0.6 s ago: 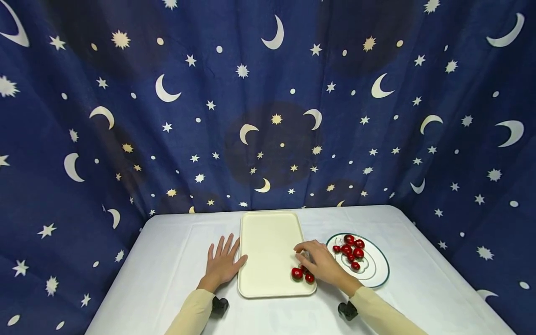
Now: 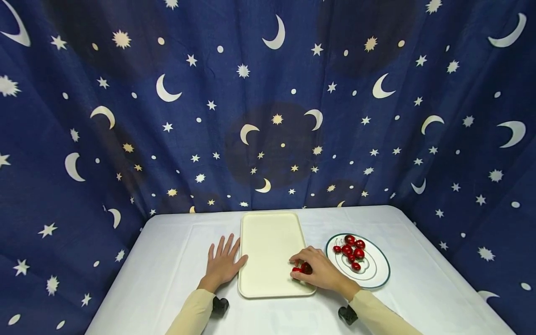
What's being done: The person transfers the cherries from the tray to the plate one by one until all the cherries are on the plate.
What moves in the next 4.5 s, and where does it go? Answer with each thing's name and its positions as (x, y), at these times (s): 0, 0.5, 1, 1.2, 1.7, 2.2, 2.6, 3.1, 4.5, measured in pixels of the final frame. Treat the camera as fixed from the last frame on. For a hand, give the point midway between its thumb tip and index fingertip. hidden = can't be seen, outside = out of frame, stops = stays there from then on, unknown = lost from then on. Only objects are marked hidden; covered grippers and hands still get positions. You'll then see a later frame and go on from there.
red cherry: (296, 272) (297, 268) (299, 261) (300, 256) (323, 248) (332, 247) (336, 249) (340, 247) (340, 247)
right hand: (299, 270) (301, 273) (302, 263) (305, 259) (327, 249) (337, 248) (340, 249) (335, 244) (305, 268)

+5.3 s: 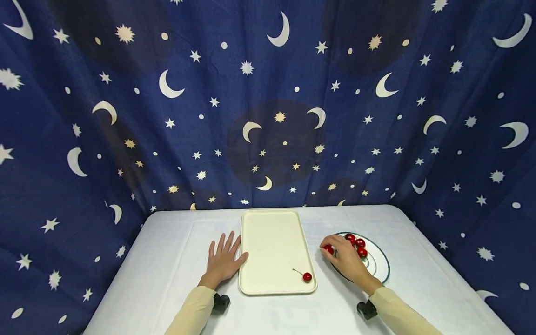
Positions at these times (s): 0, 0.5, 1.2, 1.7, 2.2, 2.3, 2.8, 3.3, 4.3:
red cherry with stem: (307, 276) (307, 276) (307, 276) (307, 276) (307, 276) (307, 276) (307, 270) (318, 253) (337, 248)
right hand: (330, 250) (337, 250) (336, 246) (319, 258) (308, 273) (308, 275) (309, 275) (321, 256) (339, 250)

